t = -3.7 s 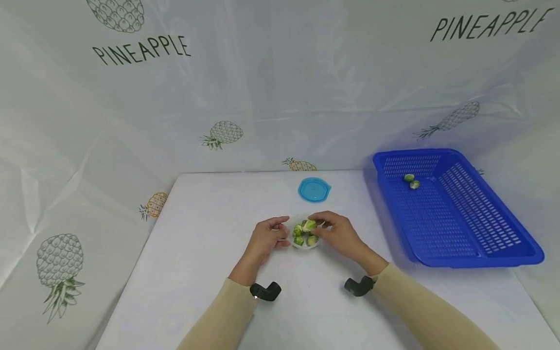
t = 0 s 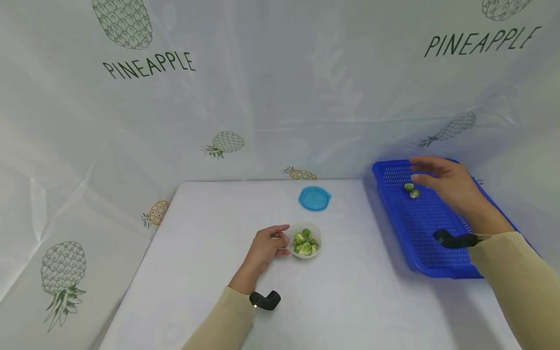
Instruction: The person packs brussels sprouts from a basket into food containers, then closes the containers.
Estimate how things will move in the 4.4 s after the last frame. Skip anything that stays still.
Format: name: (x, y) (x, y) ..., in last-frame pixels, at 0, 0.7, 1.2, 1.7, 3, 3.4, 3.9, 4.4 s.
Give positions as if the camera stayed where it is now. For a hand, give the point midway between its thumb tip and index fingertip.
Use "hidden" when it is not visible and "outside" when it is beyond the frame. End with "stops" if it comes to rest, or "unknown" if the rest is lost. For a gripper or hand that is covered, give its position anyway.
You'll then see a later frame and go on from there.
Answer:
right hand: (416, 168) (424, 178) (421, 188) (420, 194) (418, 192) (418, 188) (417, 187) (413, 187)

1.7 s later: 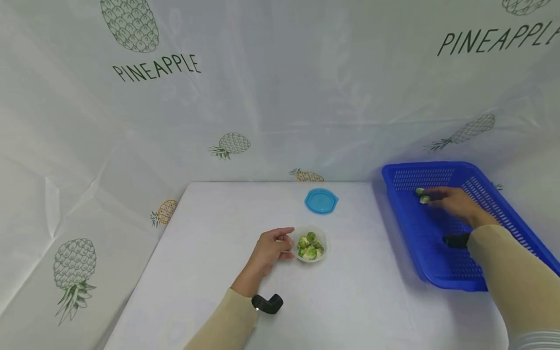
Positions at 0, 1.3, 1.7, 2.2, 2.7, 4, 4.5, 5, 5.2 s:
green and white brussels sprout: (425, 199) (424, 197) (425, 194) (422, 192) (417, 192) (381, 205) (357, 212) (337, 221) (329, 226)
right hand: (433, 199) (431, 197) (430, 193) (429, 192) (425, 192) (388, 205) (365, 214) (344, 223) (335, 228)

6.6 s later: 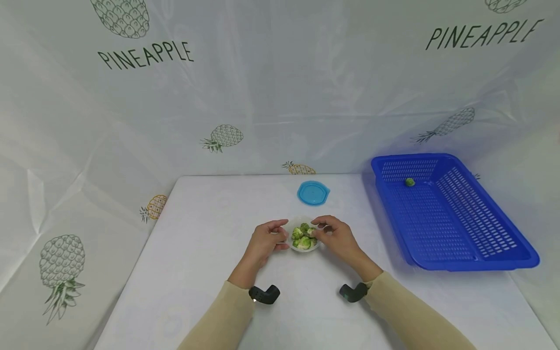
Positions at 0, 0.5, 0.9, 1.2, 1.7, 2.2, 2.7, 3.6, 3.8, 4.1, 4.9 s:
round green brussels sprout: (409, 182) (409, 182) (409, 182) (409, 182) (409, 182) (409, 182) (409, 182) (409, 182) (409, 182) (411, 182) (415, 192)
right hand: (314, 231) (315, 229) (316, 227) (325, 217) (345, 200) (376, 179) (418, 157) (420, 175) (420, 177) (420, 179) (422, 192)

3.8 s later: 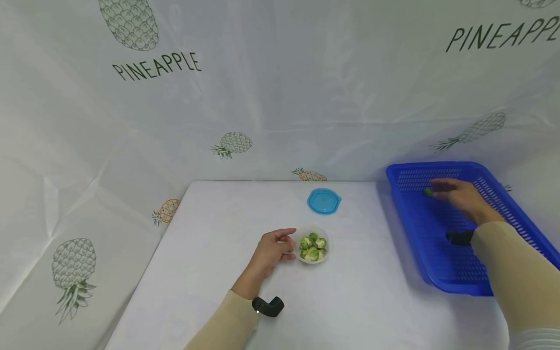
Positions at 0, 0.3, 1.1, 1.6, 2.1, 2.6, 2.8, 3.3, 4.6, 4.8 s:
round green brussels sprout: (429, 192) (428, 192) (433, 203) (430, 201) (427, 199) (426, 196) (426, 196) (424, 194) (385, 202) (374, 204)
right hand: (440, 186) (440, 189) (442, 202) (437, 199) (431, 196) (431, 194) (431, 194) (432, 193) (393, 201) (383, 204)

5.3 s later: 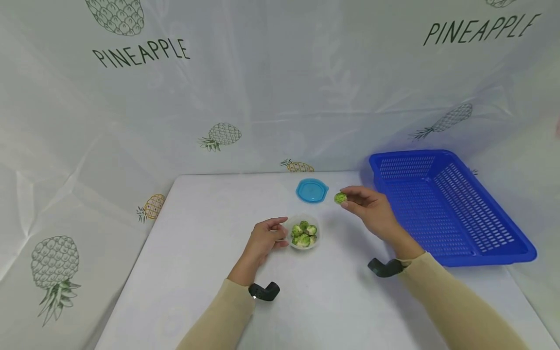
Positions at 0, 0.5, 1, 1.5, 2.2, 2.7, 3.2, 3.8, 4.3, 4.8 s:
round green brussels sprout: (340, 198) (318, 212) (305, 220) (300, 225) stops
left hand: (288, 227) (288, 228) (287, 228) (287, 228) (287, 228) (287, 228) (287, 228) (284, 223) (269, 197) (275, 179)
right hand: (346, 200) (322, 214) (308, 220) (301, 225) (300, 228) (304, 223) (313, 216) (322, 207) (337, 193) (341, 188)

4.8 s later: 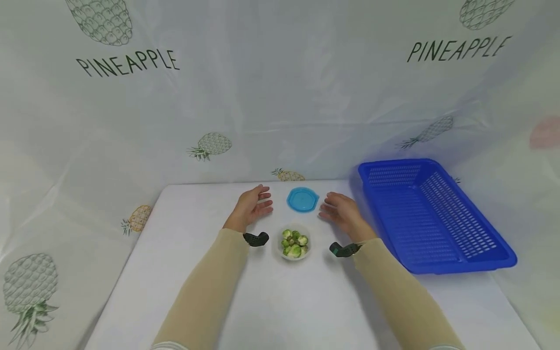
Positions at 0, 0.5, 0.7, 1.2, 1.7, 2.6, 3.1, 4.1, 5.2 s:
round light blue lid: (303, 199) (303, 199) (303, 199) (301, 195) (294, 205) (293, 237) stops
left hand: (266, 188) (281, 184) (283, 184) (285, 184) (282, 200) (279, 234) stops
right hand: (331, 196) (328, 191) (326, 191) (320, 187) (311, 198) (307, 230) stops

